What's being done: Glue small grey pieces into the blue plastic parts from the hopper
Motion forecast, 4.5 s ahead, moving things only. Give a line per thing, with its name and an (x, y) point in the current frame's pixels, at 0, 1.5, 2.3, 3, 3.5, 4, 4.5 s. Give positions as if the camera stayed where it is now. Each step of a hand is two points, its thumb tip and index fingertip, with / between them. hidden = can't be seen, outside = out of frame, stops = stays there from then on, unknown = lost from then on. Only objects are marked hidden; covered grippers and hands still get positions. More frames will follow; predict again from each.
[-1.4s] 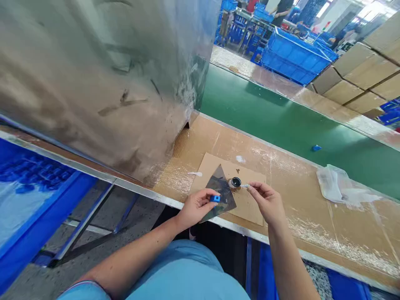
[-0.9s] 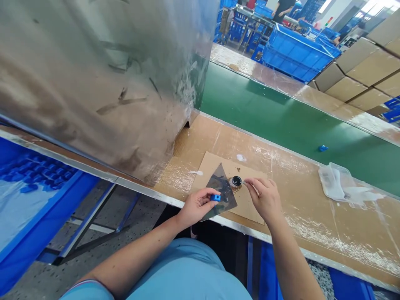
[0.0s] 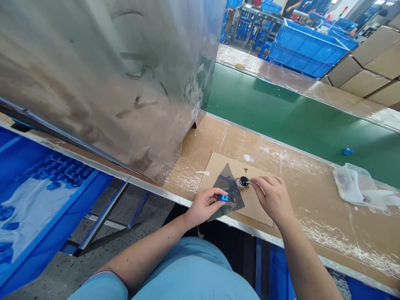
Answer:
blue plastic part: (223, 197) (224, 195) (228, 201) (229, 205) (229, 214) (228, 223) (229, 226)
small grey piece: (249, 181) (252, 185) (237, 204) (239, 206) (238, 217) (238, 227) (237, 230)
left hand: (226, 204)/(226, 196) (232, 202)/(228, 192) (232, 208)/(232, 198) (231, 209)/(234, 202) (232, 220)/(233, 215) (234, 230)/(234, 224) (233, 230)/(227, 232)
right hand: (253, 181)/(250, 183) (255, 185)/(252, 186) (243, 204)/(238, 204) (244, 210)/(238, 209) (242, 220)/(236, 221) (241, 228)/(238, 231) (239, 232)/(239, 245)

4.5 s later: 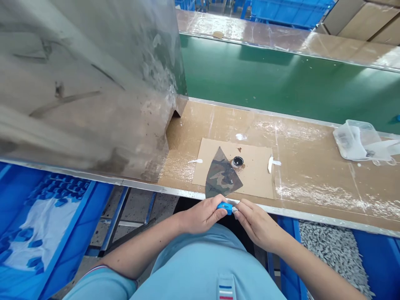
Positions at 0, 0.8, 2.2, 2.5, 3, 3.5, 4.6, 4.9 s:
blue plastic part: (226, 208) (226, 213) (229, 203) (227, 203) (228, 201) (226, 199) (231, 203) (232, 203)
small grey piece: (234, 210) hidden hidden hidden (236, 203) (234, 202) (238, 203) (241, 200)
left hand: (228, 211)/(226, 213) (229, 220)/(224, 218) (231, 200)/(229, 210) (232, 202)/(227, 209) (229, 205)/(232, 200) (223, 200)/(229, 194) (234, 198)/(229, 209) (234, 191)/(233, 209)
right hand: (235, 212)/(238, 223) (233, 218)/(236, 230) (238, 202)/(240, 214) (236, 201)/(238, 215) (237, 204)/(229, 205) (236, 206)/(230, 201) (239, 199)/(240, 207) (244, 196)/(245, 206)

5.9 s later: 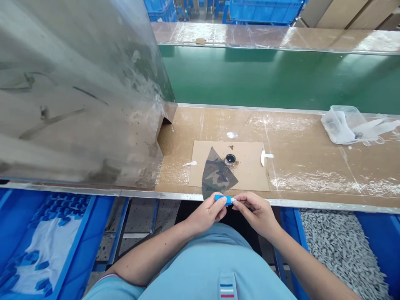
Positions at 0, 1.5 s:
blue plastic part: (224, 200) (237, 197)
small grey piece: (234, 201) (247, 198)
left hand: (228, 196)/(225, 205) (228, 203)/(230, 184)
right hand: (234, 202)/(232, 203) (246, 199)/(244, 197)

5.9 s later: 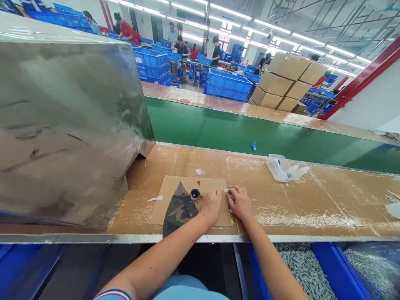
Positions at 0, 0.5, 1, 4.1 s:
left hand: (214, 198)/(220, 198) (228, 207)/(229, 205) (223, 221)/(225, 213) (232, 225)/(228, 198)
right hand: (227, 194)/(225, 194) (230, 206)/(226, 203) unknown

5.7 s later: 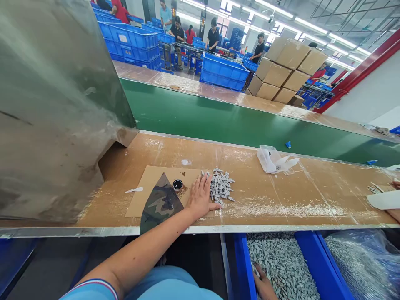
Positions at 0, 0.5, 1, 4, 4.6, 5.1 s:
blue plastic part: hidden hidden hidden outside (130, 219) (138, 211)
left hand: (221, 207)/(212, 176) (220, 207)/(211, 177) (220, 207)/(211, 177) outside (125, 225)/(130, 217) (140, 216)/(145, 206)

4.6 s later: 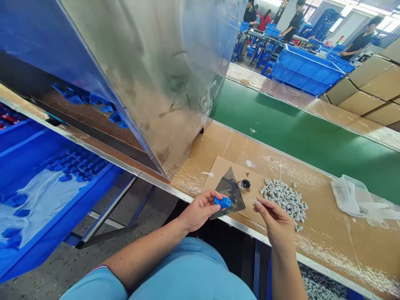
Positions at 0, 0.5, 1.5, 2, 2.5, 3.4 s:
blue plastic part: (223, 203) (223, 197) (223, 196) (223, 196) (221, 195) (228, 192)
small grey piece: (256, 203) (252, 200) (250, 184) (251, 184) (250, 184) (254, 185)
left hand: (223, 208)/(219, 200) (226, 203)/(228, 195) (226, 203)/(228, 192) (227, 201)/(229, 192) (227, 201)/(223, 194) (232, 197)/(231, 189)
right hand: (257, 204)/(257, 199) (252, 200)/(252, 197) (255, 185)/(249, 184) (254, 186)/(248, 185) (253, 185)/(248, 184) (256, 184)/(254, 183)

